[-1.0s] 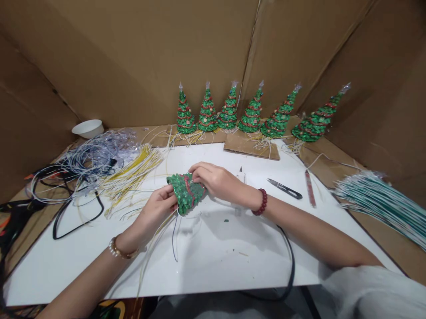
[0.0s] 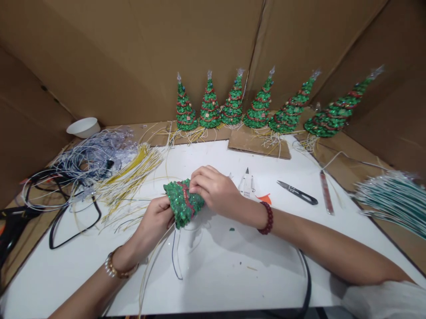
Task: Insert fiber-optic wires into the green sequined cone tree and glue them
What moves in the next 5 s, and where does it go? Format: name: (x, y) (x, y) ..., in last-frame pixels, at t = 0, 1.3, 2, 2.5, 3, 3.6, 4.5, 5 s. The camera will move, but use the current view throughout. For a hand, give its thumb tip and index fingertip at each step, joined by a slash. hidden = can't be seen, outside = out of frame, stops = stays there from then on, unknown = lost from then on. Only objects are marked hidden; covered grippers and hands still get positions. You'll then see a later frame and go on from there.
left hand: (188, 208)/(178, 221) (170, 204)/(177, 210) (177, 201)/(181, 213) (178, 203)/(172, 220) (177, 201)/(171, 218) (177, 202)/(175, 214) (176, 201)/(171, 220) (176, 201)/(176, 217)
right hand: (190, 187)/(191, 192) (191, 201)/(188, 196) (191, 199)/(189, 198) (192, 201)/(189, 200) (190, 201)/(187, 196) (191, 199)/(185, 197) (191, 199)/(191, 204) (191, 199)/(189, 200)

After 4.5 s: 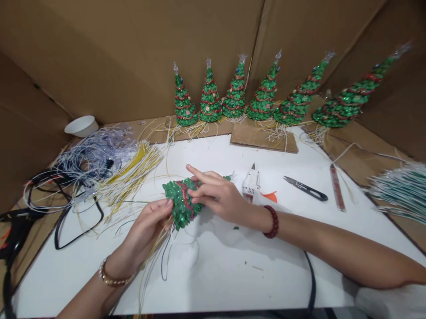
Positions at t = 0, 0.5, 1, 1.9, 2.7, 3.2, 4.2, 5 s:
green sequined cone tree: (185, 199) (185, 199) (186, 200) (186, 204) (189, 204) (190, 203) (196, 218) (196, 218)
thin yellow-white fiber-optic wire: hidden hidden hidden hidden hidden (128, 159) (174, 150) (225, 178)
left hand: (176, 202)/(173, 221) (177, 202)/(177, 219) (175, 204)/(176, 216) (167, 227)/(169, 233) (127, 166)/(133, 163) (128, 161)/(128, 164) (153, 164)/(155, 168) (182, 214)/(188, 207)
right hand: (192, 199)/(192, 204) (193, 199)/(191, 200) (191, 200)/(190, 199) (224, 192)/(215, 201) (238, 202)/(237, 204) (238, 201)/(238, 205) (200, 138)/(202, 148) (267, 160)/(261, 163)

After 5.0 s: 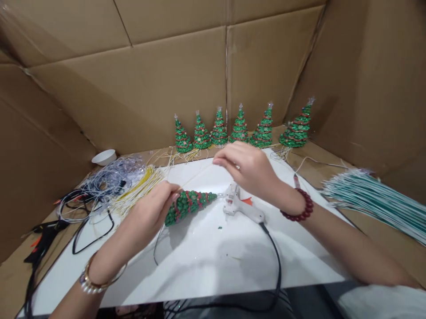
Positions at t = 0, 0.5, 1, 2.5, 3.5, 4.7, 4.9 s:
thin yellow-white fiber-optic wire: (198, 175) (186, 206) (198, 202) (197, 202) (204, 197) (203, 198) (201, 199)
left hand: (175, 198)/(179, 197) (178, 209)/(177, 215) (166, 213)/(167, 214) (175, 210)/(167, 218) (186, 207)/(187, 210) (177, 203)/(183, 205) (183, 205)/(187, 205)
right hand: (213, 162)/(216, 165) (199, 206)/(199, 210) (210, 198)/(213, 204) (199, 200)/(201, 202) (213, 196)/(211, 198) (209, 200)/(208, 202) (206, 199)/(204, 201)

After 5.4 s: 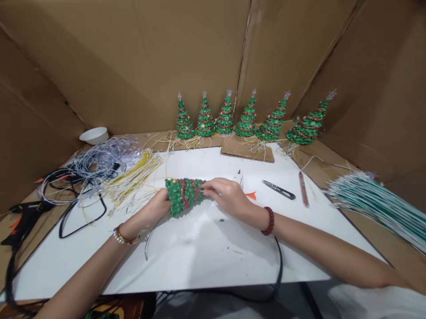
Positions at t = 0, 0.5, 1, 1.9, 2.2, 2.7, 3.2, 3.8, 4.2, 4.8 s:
white hot glue gun: (239, 181) (239, 181) (239, 181) (239, 181) (239, 181) (238, 193) (243, 195) (234, 219) stops
left hand: (189, 199)/(193, 196) (191, 199)/(194, 193) (195, 197)/(197, 189) (194, 198)/(195, 201) (194, 194)/(192, 201) (193, 199)/(197, 193) (194, 198)/(198, 193) (196, 196)/(199, 194) (196, 197)/(200, 191) (197, 198)/(200, 190)
right hand: (205, 191)/(202, 190) (210, 186)/(200, 190) (208, 180)/(210, 184) (206, 183)/(206, 191) (206, 183)/(206, 192) (233, 199)/(244, 195) (249, 204)/(240, 195) (242, 215)/(235, 216) (243, 215)/(238, 219) (243, 215)/(238, 219)

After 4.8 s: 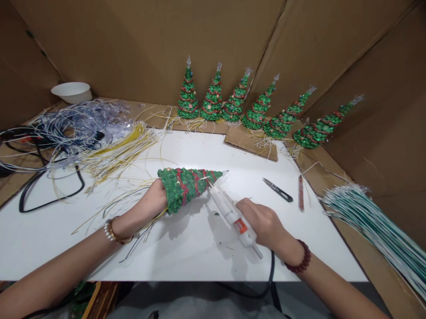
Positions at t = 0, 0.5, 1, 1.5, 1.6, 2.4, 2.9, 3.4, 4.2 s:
white hot glue gun: (232, 215) (235, 205) (245, 189) (258, 178) stops
right hand: (242, 213)/(234, 215) (248, 205)/(240, 205) (245, 191)/(246, 183) (206, 174)/(207, 179) (205, 176)/(206, 180) (205, 175)/(201, 179) (207, 178)/(200, 178) (206, 182)/(200, 183) (204, 184)/(199, 188)

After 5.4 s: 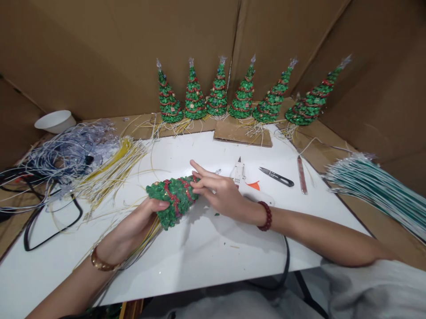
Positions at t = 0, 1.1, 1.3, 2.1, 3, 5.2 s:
green sequined cone tree: (174, 198) (176, 198) (175, 198) (171, 192) (170, 189) (172, 200)
left hand: (172, 202)/(182, 193) (172, 202)/(180, 194) (172, 202)/(180, 191) (156, 204)/(160, 197) (92, 195)/(90, 204) (96, 158)/(90, 159)
right hand: (197, 190)/(193, 197) (196, 190)/(192, 197) (196, 189)/(195, 199) (203, 186)/(200, 178) (206, 191)/(202, 182) unknown

